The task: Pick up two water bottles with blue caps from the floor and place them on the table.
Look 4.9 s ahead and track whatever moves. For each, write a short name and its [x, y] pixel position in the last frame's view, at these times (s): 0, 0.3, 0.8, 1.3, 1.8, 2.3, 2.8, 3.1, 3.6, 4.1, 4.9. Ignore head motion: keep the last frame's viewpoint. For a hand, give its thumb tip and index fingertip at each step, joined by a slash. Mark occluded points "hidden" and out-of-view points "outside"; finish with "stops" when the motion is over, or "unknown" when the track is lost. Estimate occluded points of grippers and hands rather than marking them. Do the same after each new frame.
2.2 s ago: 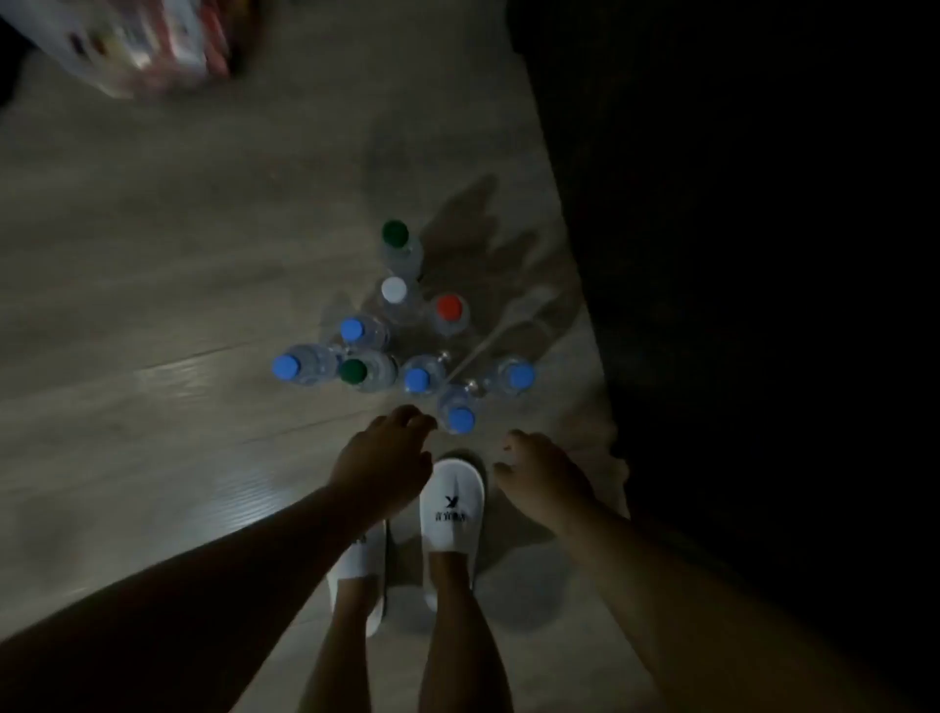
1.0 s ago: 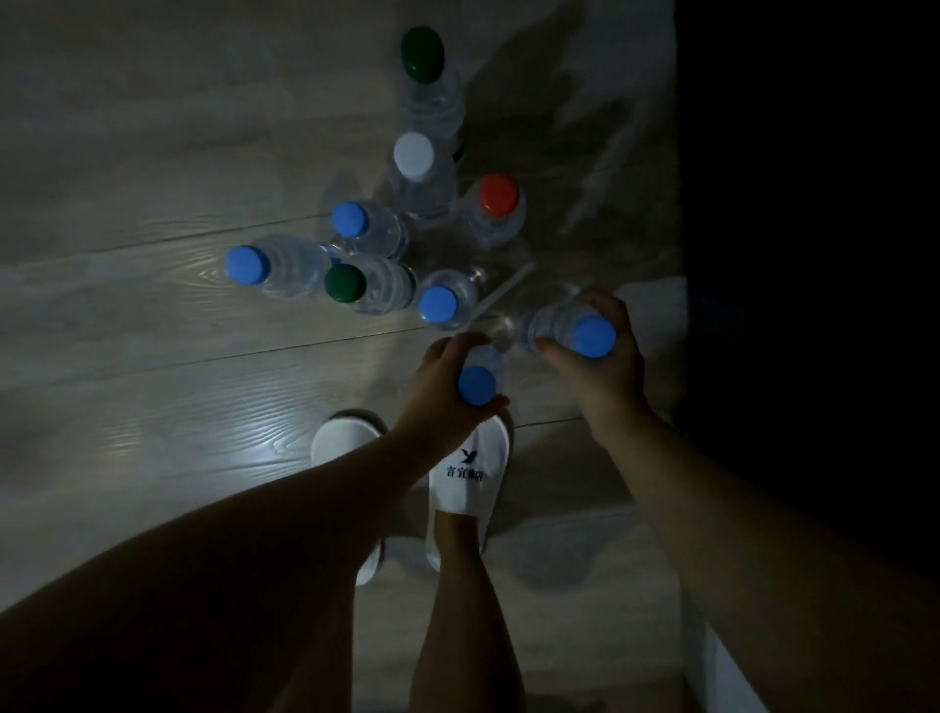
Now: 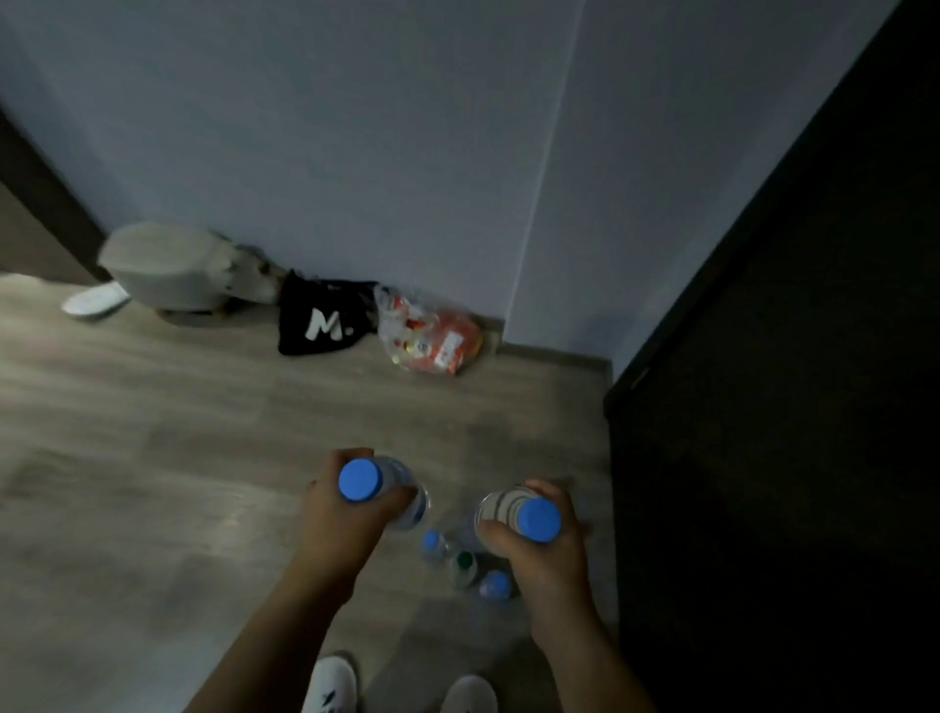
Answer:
blue-capped water bottle: [389, 490] [215, 466] outside outside outside outside outside outside outside outside outside
blue-capped water bottle: [513, 517] [396, 472] outside outside outside outside outside outside outside outside outside
left hand: [413, 495]/[386, 469] [249, 446]/[207, 418] outside outside outside outside outside outside outside outside outside
right hand: [477, 527]/[515, 485] [360, 479]/[400, 433] outside outside outside outside outside outside outside outside outside

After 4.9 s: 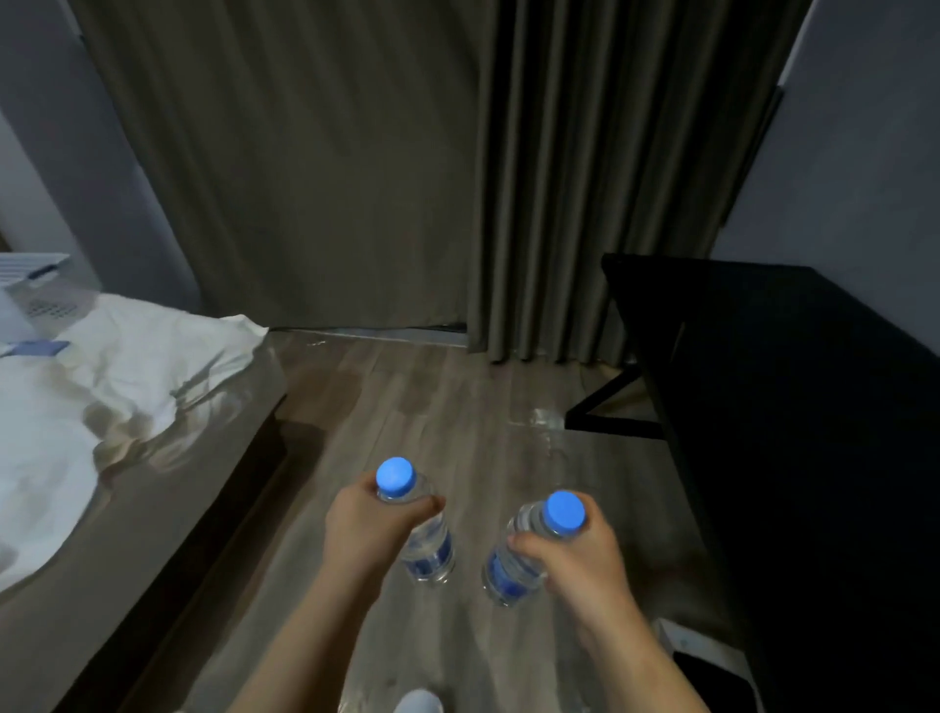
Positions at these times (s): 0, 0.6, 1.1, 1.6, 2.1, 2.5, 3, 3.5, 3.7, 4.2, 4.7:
blue-capped water bottle: [417, 525] [491, 312] [593, 237] [663, 234] [686, 230] [689, 234] [689, 229] [690, 229] [690, 230] [691, 235] [736, 241]
blue-capped water bottle: [530, 548] [556, 329] [642, 245] [694, 242] [708, 242] [712, 244] [705, 233] [707, 242] [708, 248] [709, 238] [756, 242]
left hand: [450, 496]/[419, 477] [508, 304]/[497, 292] [607, 230]/[599, 222] [678, 230]/[673, 220] [705, 225]/[707, 220] [712, 227]/[710, 221] [709, 216]/[710, 208] [701, 228]/[707, 212] [701, 229]/[707, 214] [694, 243]/[708, 224] [743, 247]/[749, 228]
right hand: [507, 543]/[535, 502] [544, 322]/[570, 308] [634, 241]/[658, 225] [687, 237]/[709, 228] [700, 229]/[721, 234] [708, 235]/[726, 232] [698, 228]/[718, 217] [698, 235]/[727, 225] [696, 240]/[731, 229] [690, 236]/[724, 227] [745, 241]/[774, 228]

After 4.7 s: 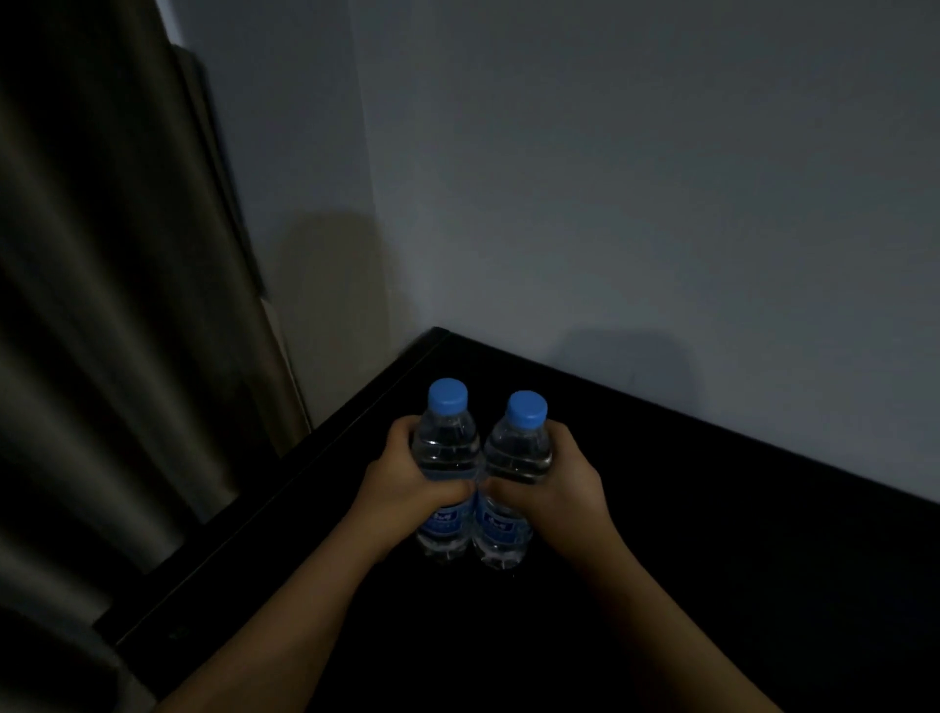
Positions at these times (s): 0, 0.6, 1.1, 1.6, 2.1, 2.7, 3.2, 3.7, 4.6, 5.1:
blue-capped water bottle: [445, 472] [527, 342] [528, 318] [522, 316] [519, 323] [518, 326] [518, 324] [523, 315] [516, 315] [516, 326]
blue-capped water bottle: [513, 481] [573, 359] [571, 328] [565, 330] [563, 342] [567, 336] [564, 334] [563, 323] [565, 326] [565, 334]
left hand: [476, 483]/[440, 422] [550, 345]/[523, 312] [547, 320]/[525, 289] [538, 318]/[525, 287] [538, 375]/[515, 337] [531, 377]/[511, 343] [533, 379]/[513, 337] [530, 279]/[534, 245] [530, 274]/[520, 244] [559, 209]/[553, 154]
right hand: [482, 482]/[517, 430] [553, 341]/[581, 316] [554, 312]/[576, 287] [547, 315]/[569, 288] [535, 380]/[574, 360] [536, 371]/[572, 355] [532, 371]/[573, 346] [559, 271]/[563, 249] [560, 270]/[575, 261] [592, 220]/[618, 186]

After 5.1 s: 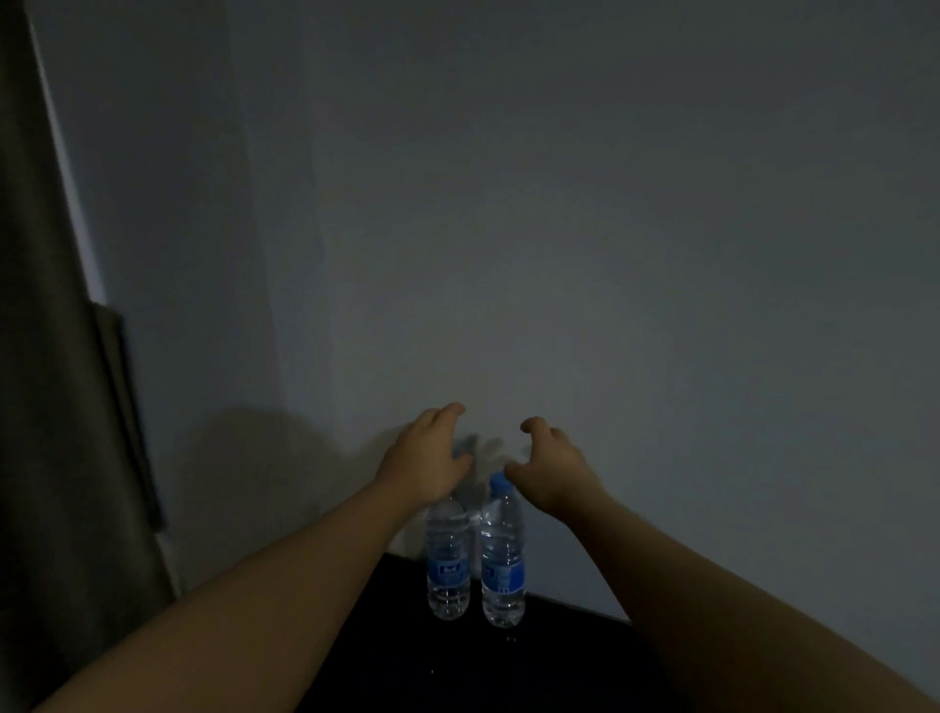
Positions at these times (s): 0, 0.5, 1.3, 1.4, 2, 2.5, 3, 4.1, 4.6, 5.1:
left hand: [470, 451]/[459, 398] [561, 425]/[553, 351] unknown
right hand: [503, 461]/[522, 420] [629, 440]/[634, 370] unknown

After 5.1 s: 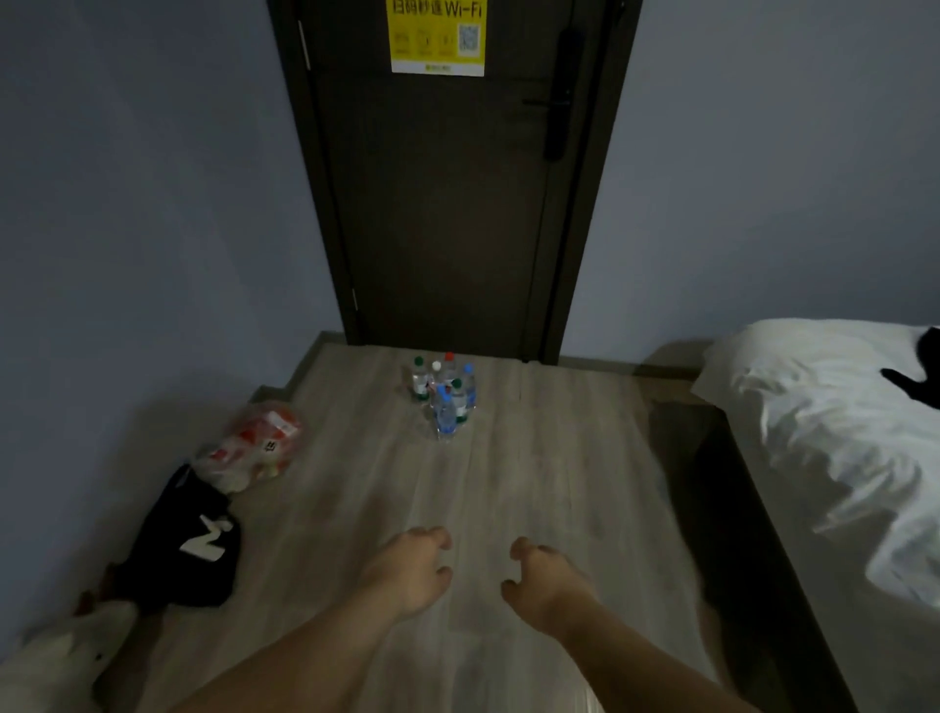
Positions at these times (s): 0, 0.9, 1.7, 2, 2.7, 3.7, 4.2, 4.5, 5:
blue-capped water bottle: [445, 413] [445, 413] [445, 413] [445, 413] [445, 413] [445, 413] [448, 409] [449, 408] [466, 401]
left hand: [448, 563]/[446, 540] [420, 346]/[420, 345] [452, 295]/[445, 296] [442, 291]/[435, 294] [459, 309]/[450, 314] [458, 394]/[443, 395] [451, 403]/[443, 404] [453, 402]/[445, 404] [470, 395]/[461, 396]
right hand: [503, 575]/[512, 549] [462, 346]/[471, 347] [494, 296]/[496, 300] [483, 293]/[484, 298] [485, 303]/[483, 309] [472, 376]/[459, 375] [468, 386]/[461, 391] [477, 385]/[466, 391] [485, 372]/[477, 378]

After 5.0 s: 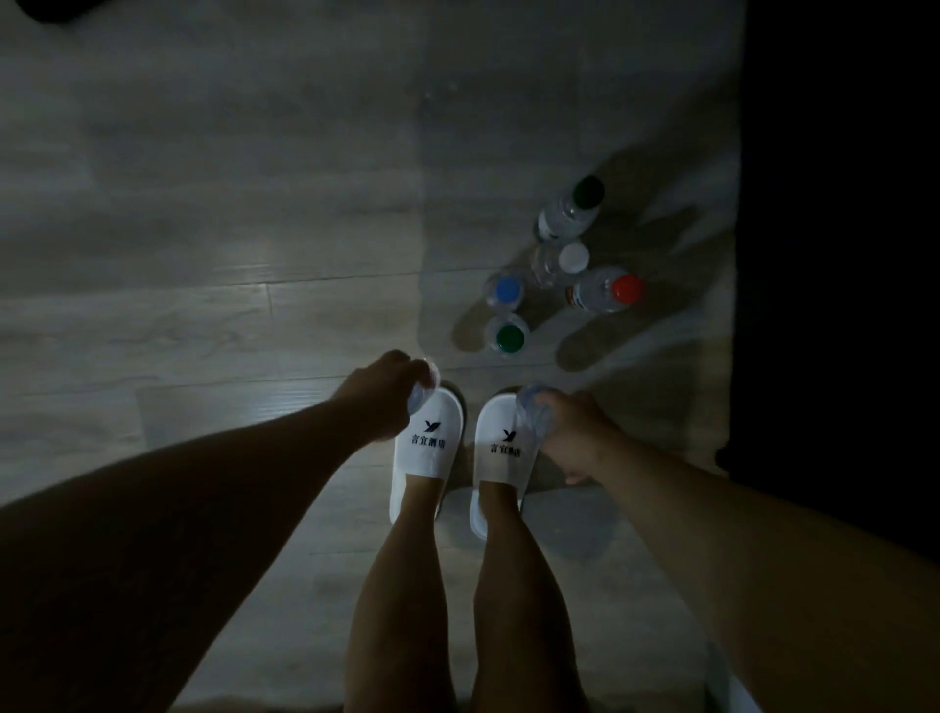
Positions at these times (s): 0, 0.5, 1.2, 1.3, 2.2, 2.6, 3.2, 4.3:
blue-capped water bottle: [419, 385] [321, 415] hidden hidden hidden hidden hidden hidden
blue-capped water bottle: [535, 412] [468, 414] hidden hidden hidden hidden hidden hidden
left hand: [407, 409]/[427, 372] [301, 498]/[274, 409] unknown
right hand: [534, 429]/[527, 397] [455, 455]/[463, 366] unknown

